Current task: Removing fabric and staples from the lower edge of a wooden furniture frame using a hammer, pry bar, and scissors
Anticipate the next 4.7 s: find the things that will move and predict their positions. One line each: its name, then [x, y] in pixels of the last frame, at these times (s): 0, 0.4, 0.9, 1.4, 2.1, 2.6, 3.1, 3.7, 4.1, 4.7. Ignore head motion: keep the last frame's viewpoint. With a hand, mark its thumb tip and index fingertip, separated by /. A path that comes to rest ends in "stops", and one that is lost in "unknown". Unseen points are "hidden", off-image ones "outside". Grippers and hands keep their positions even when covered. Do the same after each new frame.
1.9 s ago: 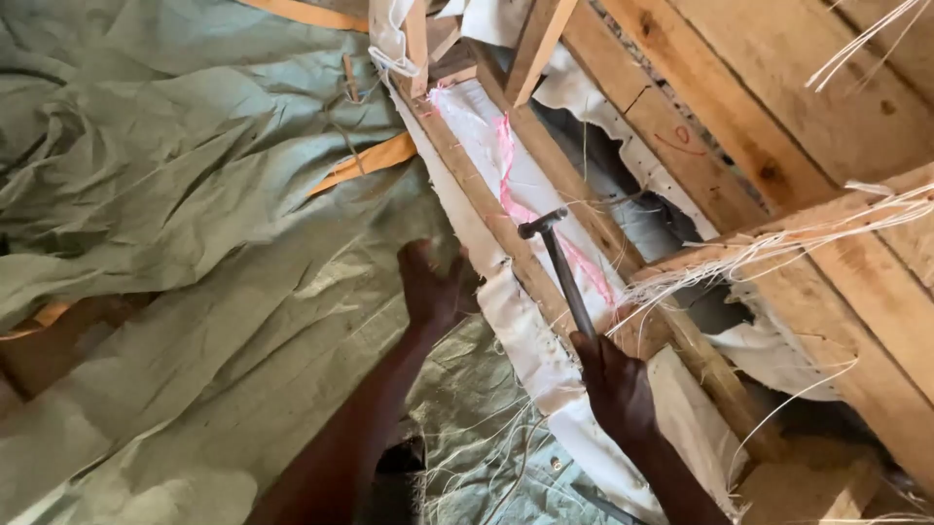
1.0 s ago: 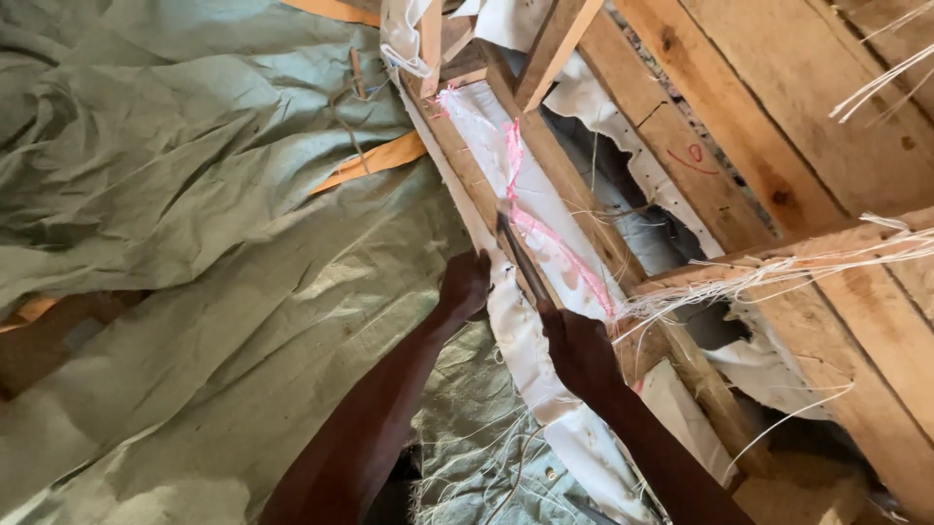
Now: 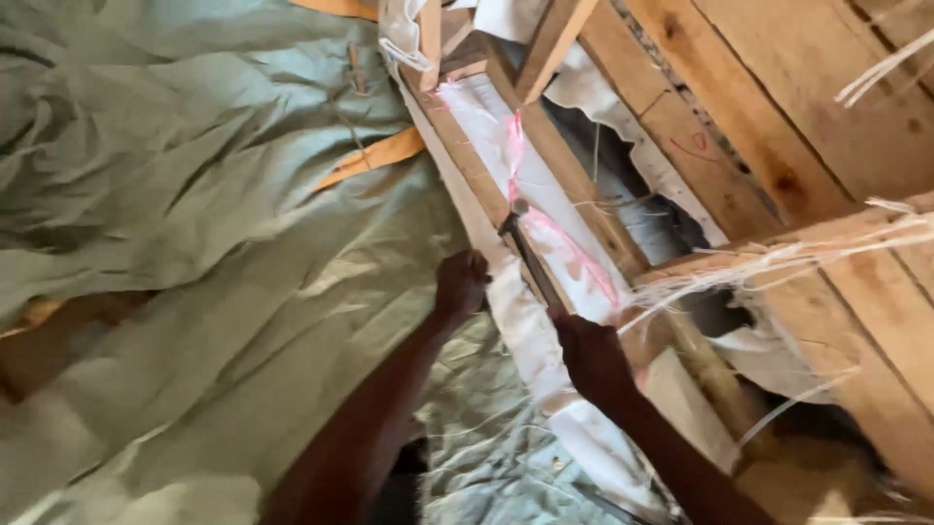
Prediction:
metal hammer: [534, 267] [551, 318] [557, 261] [616, 205] [537, 288] [588, 368] [555, 389] [554, 381] [556, 331] [564, 354]
white fabric strip: [514, 309] [519, 318] [528, 325] [527, 322] [520, 322] [523, 324] [518, 317] [514, 313] [519, 323] [524, 324]
left hand: [476, 251]/[485, 275] [494, 254]/[489, 278] [496, 261]/[494, 290] [498, 265]/[492, 288] [488, 267]/[480, 292] [482, 273]/[474, 299] [493, 283]/[482, 306] [494, 288]/[481, 280] [493, 260]/[490, 276] [499, 339]/[499, 360]
right hand: [566, 349]/[559, 328] [572, 364]/[567, 404] [570, 327]/[567, 312] [622, 294]/[589, 336] [571, 346]/[558, 333] [611, 403]/[603, 436] [577, 435]/[583, 433] [573, 419]/[585, 434] [572, 386]/[573, 373] [686, 349]/[600, 342]

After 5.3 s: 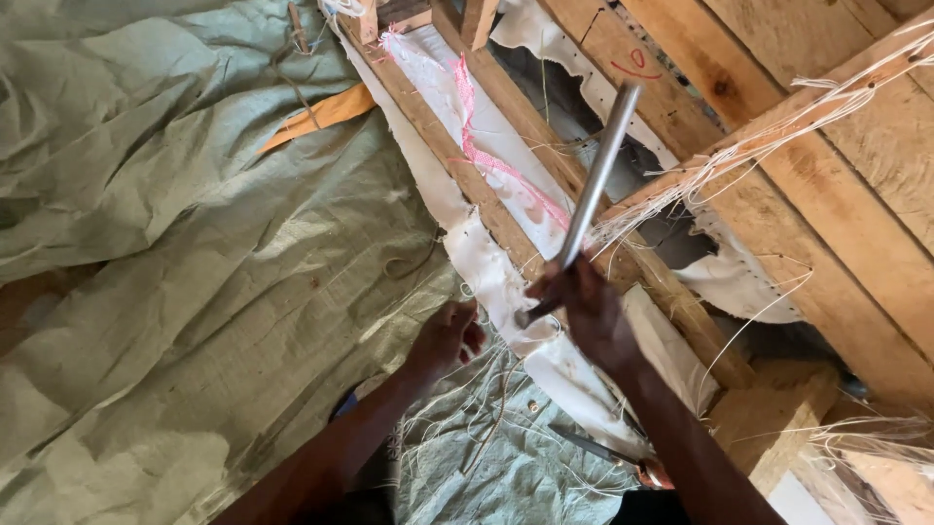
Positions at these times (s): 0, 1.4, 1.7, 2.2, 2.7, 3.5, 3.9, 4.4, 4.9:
metal hammer: [584, 211] [619, 277] [599, 279] [577, 279] [565, 260] [570, 247] [559, 260] [559, 267] [569, 268]
left hand: [474, 301]/[476, 320] [458, 223]/[450, 253] [459, 222]/[450, 251] [458, 219]/[450, 247] [461, 219]/[452, 245] [462, 244]/[448, 253] stops
right hand: [545, 270]/[539, 269] [571, 254]/[566, 232] [603, 259]/[558, 252] [570, 276]/[574, 239] [564, 271]/[561, 261] [576, 268]/[573, 266] [568, 280]/[566, 287] [569, 282]/[572, 284] [577, 284]/[576, 292]

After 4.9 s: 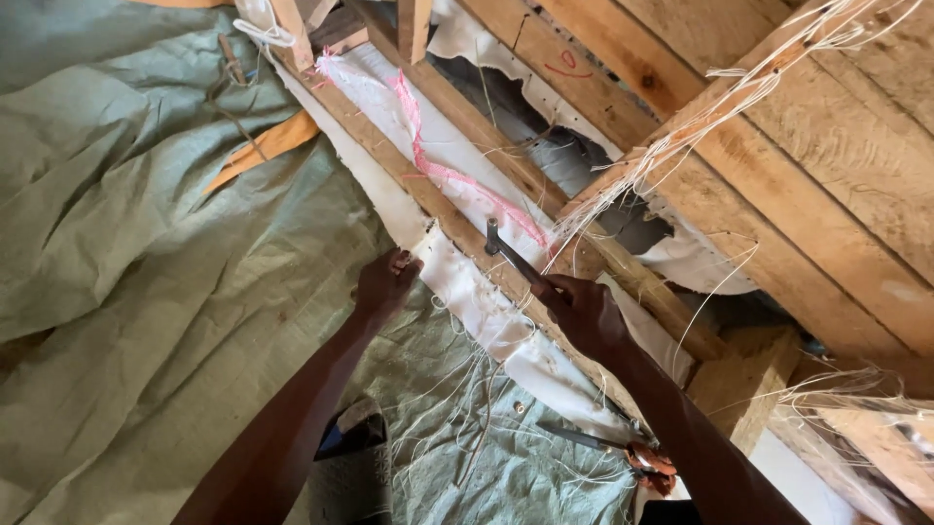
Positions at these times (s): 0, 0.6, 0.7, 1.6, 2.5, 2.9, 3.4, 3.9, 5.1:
metal hammer: [525, 270] [634, 111] [596, 133] [474, 217] [448, 223] [458, 227] [441, 206] [448, 236] [485, 244]
left hand: [422, 263]/[410, 262] [420, 262]/[409, 260] [422, 260]/[410, 259] [418, 232]/[412, 262] [421, 243]/[412, 263] [418, 245]/[413, 268] [432, 255]/[424, 252] [416, 240]/[415, 267] [414, 244]/[409, 272]
right hand: [534, 284]/[536, 292] [629, 153]/[647, 160] [599, 183]/[610, 189] [486, 275]/[488, 282] [486, 260]/[481, 235] [491, 267]/[496, 251] [467, 247]/[495, 271] [464, 254]/[495, 275] [523, 308]/[503, 287]

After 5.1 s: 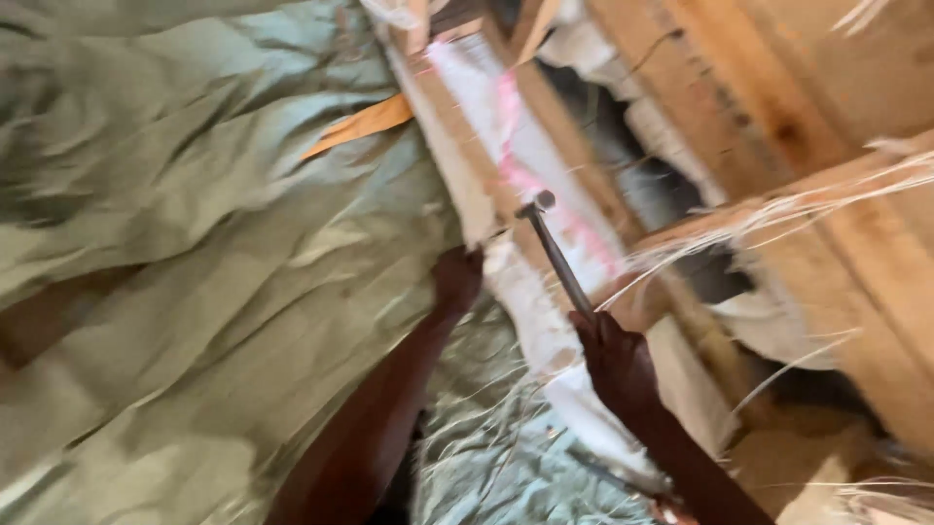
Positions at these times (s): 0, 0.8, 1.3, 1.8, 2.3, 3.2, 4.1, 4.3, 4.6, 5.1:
metal hammer: [559, 262] [605, 289] [671, 287] [558, 288] [580, 288] [524, 467] stops
orange-handled scissors: [642, 493] [642, 493] [642, 493] [642, 493] [642, 493] [626, 481] [545, 299] [532, 286] [536, 279] [550, 289]
right hand: [586, 335]/[571, 310] [601, 353]/[601, 352] [635, 345]/[617, 395] [563, 347]/[569, 380] [564, 344]/[573, 375] [598, 488]/[589, 481] [539, 299]/[548, 307] [519, 284]/[533, 297] [526, 287]/[553, 296] [557, 317]/[546, 273]

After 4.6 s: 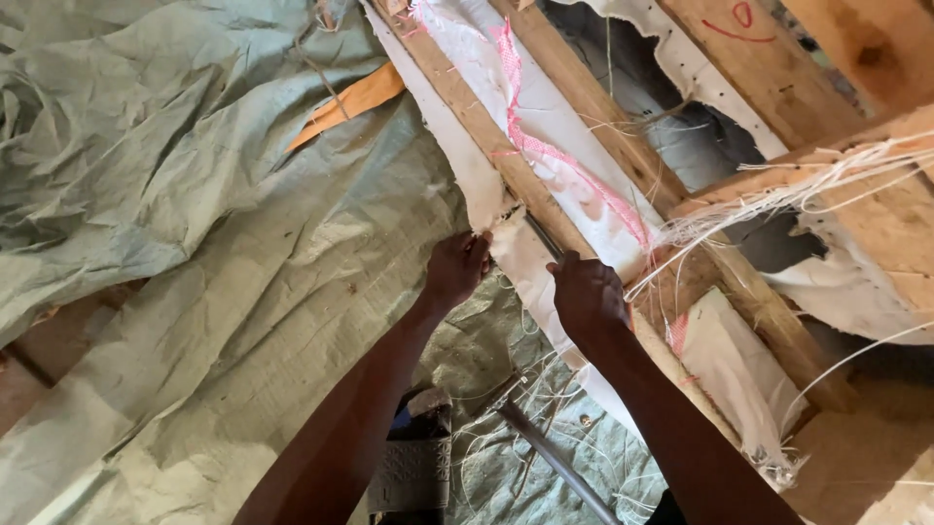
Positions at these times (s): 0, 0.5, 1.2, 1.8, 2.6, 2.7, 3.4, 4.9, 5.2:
metal hammer: [552, 456] [552, 456] [552, 456] [552, 456] [552, 456] [552, 456] [540, 440] [528, 261] [536, 269]
orange-handled scissors: [559, 257] [585, 277] [576, 288] [570, 277] [557, 282] [562, 284] [612, 426] stops
white fabric strip: [524, 267] [531, 270] [523, 263] [523, 263] [523, 263] [523, 263] [548, 282] [549, 260] [527, 277]
left hand: [495, 238]/[489, 268] [494, 235]/[490, 263] [334, 328]/[325, 333] [392, 323]/[381, 317] [397, 309]/[382, 303] [418, 288]/[408, 288] [517, 216]/[505, 251] [518, 225]/[505, 247] [513, 240]/[505, 263]
right hand: [549, 265]/[580, 273] [581, 303]/[567, 251] [576, 332]/[563, 264] [576, 298]/[569, 262] [542, 304]/[540, 261] [556, 312]/[547, 270] [559, 478]/[570, 459] [538, 320]/[552, 322] [556, 312]/[564, 311]

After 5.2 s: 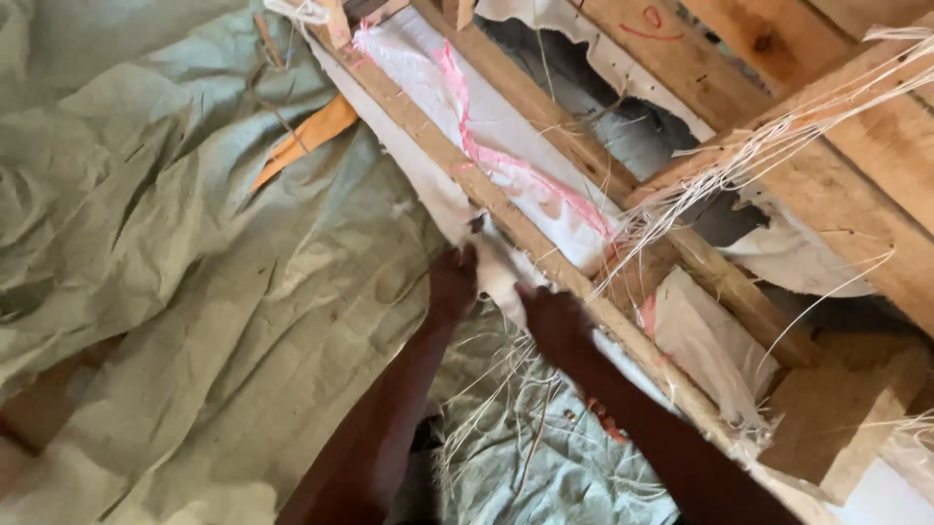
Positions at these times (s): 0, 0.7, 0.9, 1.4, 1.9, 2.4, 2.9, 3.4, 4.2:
metal hammer: [504, 265] [473, 250] [402, 296] [527, 239] [508, 244] [487, 206] [478, 197] [489, 170] [497, 218]
white fabric strip: [495, 274] [514, 261] [506, 264] [494, 274] [497, 273] [494, 270] [495, 263] [501, 263] [482, 268]
left hand: [480, 240]/[477, 263] [475, 258]/[472, 259] [470, 243]/[470, 272] [475, 241]/[460, 254] [473, 207]/[484, 232] [458, 203]/[481, 231] [446, 208]/[475, 235] [464, 220]/[465, 214] [439, 201]/[449, 222]
right hand: [528, 304]/[536, 303] [503, 308]/[529, 317] [464, 316]/[486, 309] [540, 295]/[536, 328] [529, 295]/[541, 298] [522, 236]/[524, 229] [521, 242]/[526, 228] [536, 221]/[539, 205] [526, 239]/[547, 245]

